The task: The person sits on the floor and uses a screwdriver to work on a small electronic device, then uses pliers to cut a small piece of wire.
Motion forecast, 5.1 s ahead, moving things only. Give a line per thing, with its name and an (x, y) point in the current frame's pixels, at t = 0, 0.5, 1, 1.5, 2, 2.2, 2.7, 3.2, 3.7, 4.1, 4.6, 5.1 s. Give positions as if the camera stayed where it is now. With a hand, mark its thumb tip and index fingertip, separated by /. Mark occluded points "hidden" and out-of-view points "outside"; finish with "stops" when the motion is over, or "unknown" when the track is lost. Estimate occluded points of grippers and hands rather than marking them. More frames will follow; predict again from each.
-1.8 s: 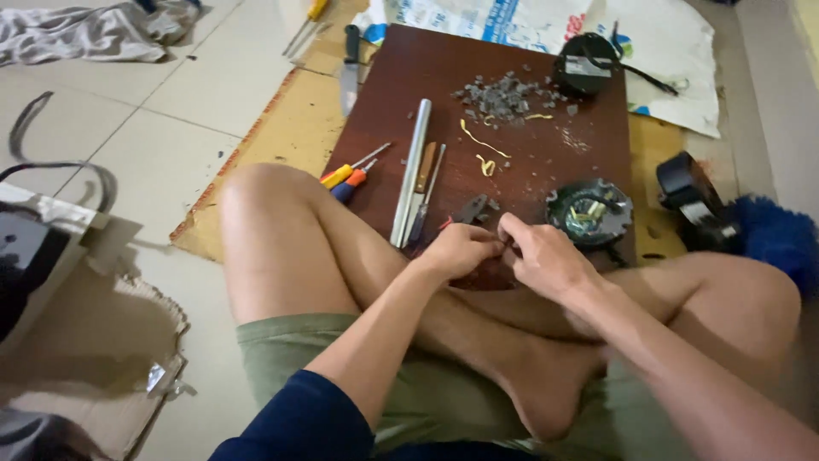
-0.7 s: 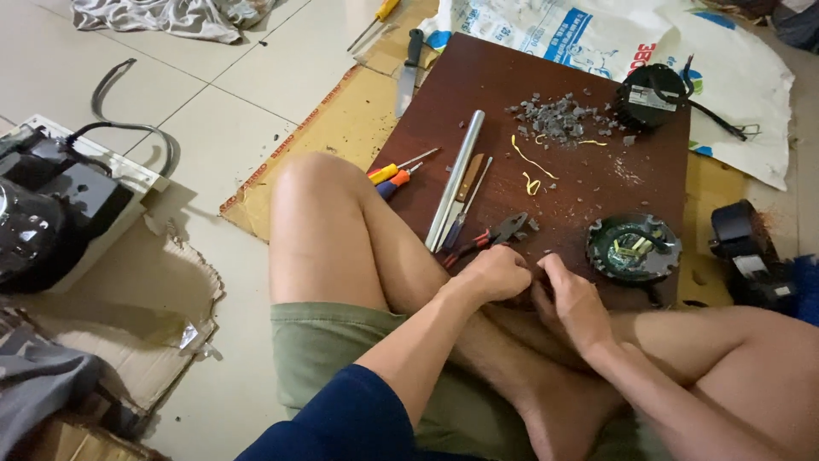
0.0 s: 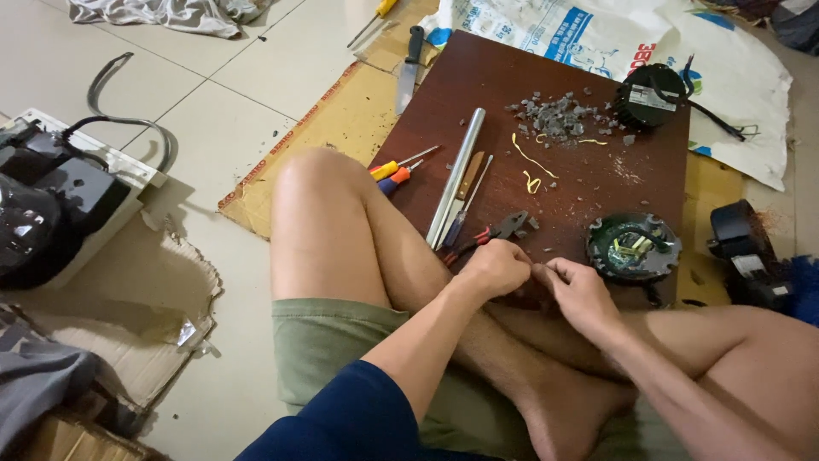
left hand: (524, 271)/(533, 272) (535, 271)/(534, 273) (538, 265)/(539, 260) (545, 270)/(547, 270) (545, 275)/(544, 272) (543, 274)/(539, 273) (532, 271)/(534, 276) (535, 277)/(531, 278) (529, 268)/(519, 274) (530, 276)/(534, 275) (533, 278)/(537, 282) (536, 271)/(537, 267)
right hand: (536, 264)/(534, 279) (547, 268)/(534, 275) (549, 264)/(544, 275) (547, 267)/(548, 279) (547, 274)/(546, 274) (549, 273)/(546, 273) (546, 265)/(543, 261) (540, 277)/(541, 279) (542, 285)/(544, 283) (533, 281)/(535, 282) (539, 280)/(536, 297) (559, 277)/(547, 281)

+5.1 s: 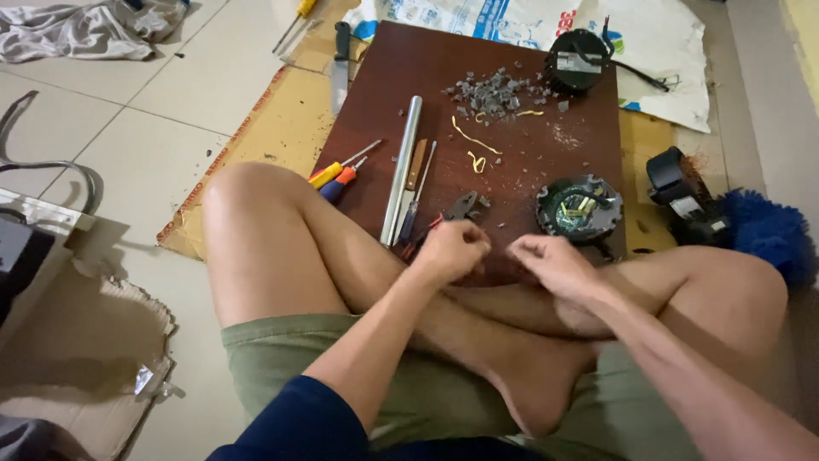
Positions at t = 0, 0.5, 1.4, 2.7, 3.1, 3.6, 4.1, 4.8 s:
red-handled pliers: (458, 211) (458, 211) (458, 211) (484, 212) (495, 214) (495, 229) (488, 231) (480, 212)
thin copper wire: (500, 248) (503, 250) (505, 250) (536, 278) (531, 287) (531, 292) (523, 235) (525, 273)
thin blue-handled screwdriver: (416, 200) (416, 200) (416, 200) (416, 200) (416, 200) (416, 200) (416, 200) (430, 180)
left hand: (489, 249)/(491, 245) (498, 252)/(500, 244) (504, 251)/(501, 257) (452, 233)/(455, 223) (462, 232)/(483, 196) (464, 232)/(472, 220) (457, 234)/(462, 231) (449, 228)/(446, 220)
right hand: (514, 251)/(504, 257) (506, 252)/(493, 264) (512, 250)/(506, 254) (561, 224)/(558, 221) (548, 236)/(546, 234) (544, 236)/(540, 237) (523, 240)/(523, 248) (528, 224)/(517, 233)

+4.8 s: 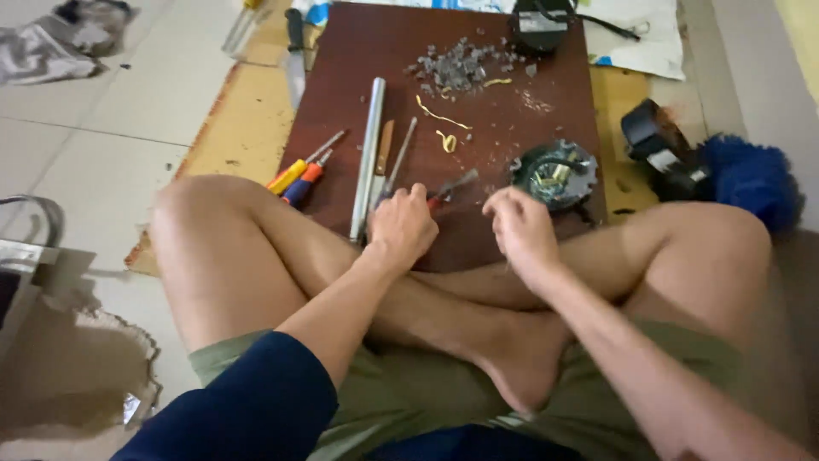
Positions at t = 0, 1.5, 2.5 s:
red-handled pliers: (442, 196) (385, 230) (385, 230)
thin copper wire: (499, 251) (475, 216) (461, 228)
left hand: (420, 214)/(417, 206) (467, 218)/(467, 211) (455, 239)/(453, 234)
right hand: (496, 200)/(486, 211) (484, 218)/(475, 226) (465, 229)/(457, 236)

